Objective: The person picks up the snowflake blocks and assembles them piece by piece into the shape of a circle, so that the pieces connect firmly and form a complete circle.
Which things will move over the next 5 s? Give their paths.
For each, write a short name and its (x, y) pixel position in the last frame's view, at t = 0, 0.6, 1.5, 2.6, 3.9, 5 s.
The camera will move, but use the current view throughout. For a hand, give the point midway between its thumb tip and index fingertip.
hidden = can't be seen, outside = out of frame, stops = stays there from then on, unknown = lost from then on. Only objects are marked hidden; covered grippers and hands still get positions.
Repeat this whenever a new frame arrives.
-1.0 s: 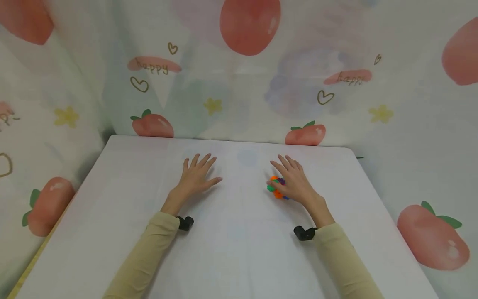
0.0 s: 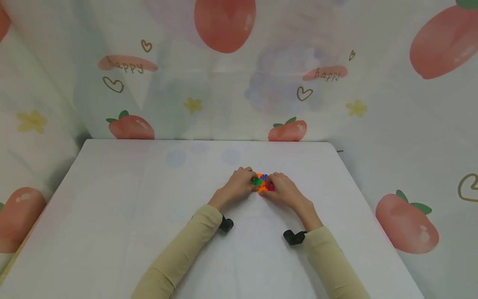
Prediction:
dark green snowflake block: (256, 181) (237, 182) (221, 179) (215, 189) (217, 190) (214, 195)
orange snowflake block: (262, 188) (250, 182) (228, 182) (219, 181) (220, 181) (219, 190)
dark green snowflake block: (255, 185) (255, 185) (255, 185) (255, 185) (239, 177) (224, 185)
left hand: (266, 185) (246, 182) (229, 180) (227, 182) (228, 182) (227, 188)
right hand: (273, 191) (259, 182) (235, 178) (258, 177) (246, 177) (232, 184)

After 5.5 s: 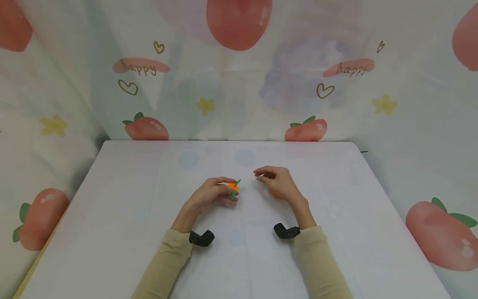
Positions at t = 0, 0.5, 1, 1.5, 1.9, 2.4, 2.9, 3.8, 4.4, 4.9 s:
dark green snowflake block: (232, 196) (229, 195) (230, 196) (230, 195) (232, 197) (231, 199) (231, 201) (232, 205) stops
orange snowflake block: (233, 189) (232, 187) (233, 188) (232, 187) (233, 188) (233, 190) (233, 193) (229, 196) (228, 199) (226, 200)
dark green snowflake block: (238, 183) (235, 181) (235, 181) (235, 181) (237, 182) (239, 185) (238, 188) (232, 189) (228, 191) (227, 193)
purple snowflake block: (277, 181) (277, 181) (274, 181) (260, 178) (248, 178) (245, 181) (244, 184) (235, 184) (227, 183) (225, 184)
right hand: (264, 176) (284, 176) (282, 179) (268, 177) (258, 177) (254, 178) (252, 180) (244, 178) (266, 184) (281, 189)

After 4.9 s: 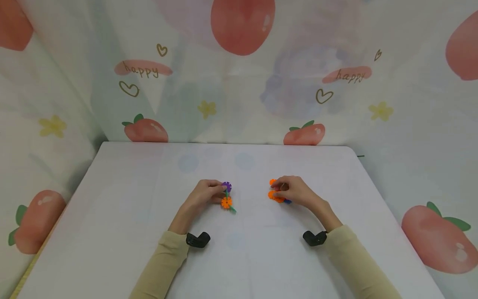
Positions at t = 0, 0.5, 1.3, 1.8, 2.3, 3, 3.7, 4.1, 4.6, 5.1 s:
orange snowflake block: (273, 194) (267, 193) (242, 183) (235, 185) (232, 179) (223, 180) (223, 180) (225, 181) stops
orange snowflake block: (273, 182) (273, 182) (273, 182) (273, 182) (273, 182) (273, 182) (272, 183) (265, 181) (245, 181) (234, 177)
right hand: (281, 192) (277, 192) (251, 183) (245, 184) (246, 179) (281, 181) (283, 184) (275, 180) (254, 178) (243, 175)

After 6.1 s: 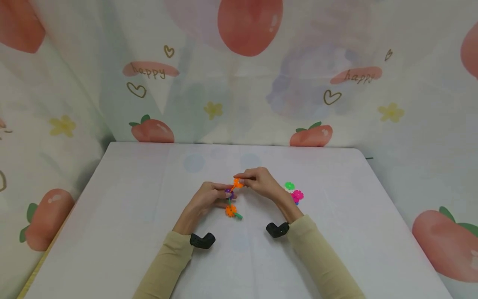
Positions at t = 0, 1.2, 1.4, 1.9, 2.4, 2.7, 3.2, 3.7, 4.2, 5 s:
dark green snowflake block: (238, 216) (242, 210) (242, 210) (242, 210) (245, 211) (244, 215) (245, 217) (245, 219) (253, 215) (252, 209)
orange snowflake block: (231, 211) (234, 207) (234, 206) (234, 208) (236, 209) (236, 213) (237, 214) (236, 217) (244, 214) (244, 212)
dark green snowflake block: (230, 202) (229, 201) (229, 201) (229, 201) (230, 204) (230, 207) (231, 208) (231, 210) (238, 209) (237, 210)
purple snowflake block: (230, 194) (227, 194) (226, 194) (225, 195) (226, 198) (226, 199) (228, 200) (227, 202) (233, 202) (229, 206)
orange snowflake block: (233, 189) (227, 187) (227, 187) (225, 187) (226, 190) (227, 192) (229, 194) (230, 195) (233, 195) (228, 199)
orange snowflake block: (238, 183) (229, 179) (229, 179) (227, 180) (227, 183) (228, 185) (231, 186) (232, 188) (234, 187) (226, 193)
light green snowflake block: (289, 186) (289, 186) (289, 186) (286, 183) (265, 178) (253, 180) (242, 183) (239, 184) (240, 181) (230, 182)
left hand: (241, 190) (237, 184) (236, 182) (233, 182) (235, 182) (236, 184) (239, 186) (239, 187) (242, 188) (238, 183)
right hand: (246, 180) (287, 176) (296, 180) (297, 183) (274, 177) (262, 179) (252, 182) (248, 183) (250, 178) (291, 188)

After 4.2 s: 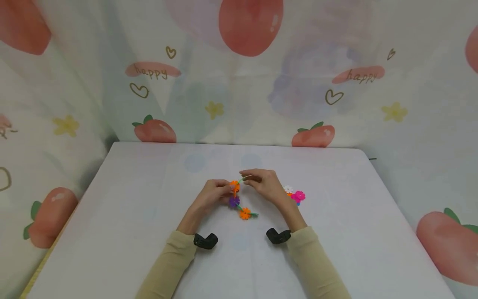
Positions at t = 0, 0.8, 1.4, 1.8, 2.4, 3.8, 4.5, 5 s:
orange snowflake block: (234, 194) (229, 199) (228, 200) (229, 199) (229, 199) (230, 198) (227, 201) (226, 202)
orange snowflake block: (235, 187) (227, 192) (226, 194) (227, 194) (228, 194) (228, 193) (223, 194) (222, 195)
light green snowflake block: (240, 180) (231, 181) (229, 182) (229, 182) (230, 183) (229, 183) (226, 186) (223, 187)
orange snowflake block: (285, 204) (285, 204) (283, 201) (276, 194) (256, 184) (231, 175) (227, 179) (224, 180)
left hand: (243, 188) (239, 183) (237, 184) (238, 184) (238, 184) (239, 184) (235, 182) (231, 182)
right hand: (251, 178) (292, 188) (294, 199) (287, 192) (264, 182) (250, 174) (287, 182) (290, 192)

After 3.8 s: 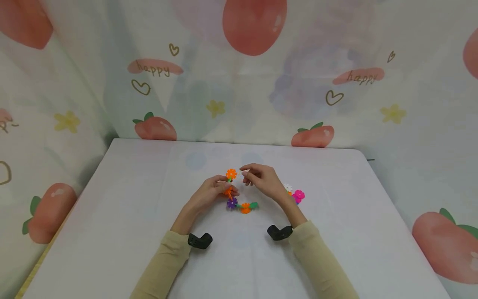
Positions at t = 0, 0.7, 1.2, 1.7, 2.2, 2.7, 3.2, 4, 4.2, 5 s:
dark green snowflake block: (254, 205) (253, 204) (253, 205) (254, 205) (257, 206) (258, 208) (260, 214) (262, 218) stops
orange snowflake block: (246, 208) (246, 208) (245, 209) (248, 210) (251, 211) (252, 213) (253, 219) stops
dark green snowflake block: (239, 207) (238, 207) (238, 209) (240, 211) (243, 212) (244, 213) (245, 219) stops
purple snowflake block: (232, 203) (231, 205) (230, 206) (233, 209) (235, 210) (236, 212) (237, 218) stops
orange snowflake block: (231, 197) (227, 200) (226, 200) (228, 203) (230, 205) (230, 207) (232, 212) stops
orange snowflake block: (229, 191) (224, 192) (222, 194) (224, 197) (226, 198) (226, 201) (227, 206) stops
light green snowflake block: (229, 182) (226, 185) (223, 185) (225, 188) (227, 190) (226, 192) (228, 197) stops
orange snowflake block: (232, 174) (228, 177) (225, 178) (225, 181) (228, 182) (227, 184) (230, 189) stops
light green snowflake block: (285, 196) (285, 196) (282, 192) (267, 183) (250, 180) (235, 179) (238, 184) stops
left hand: (240, 182) (236, 181) (232, 180) (233, 183) (235, 183) (235, 185) (239, 189) stops
right hand: (251, 173) (287, 181) (289, 191) (275, 181) (258, 179) (245, 180) (246, 184) (248, 185) (262, 178) (296, 187)

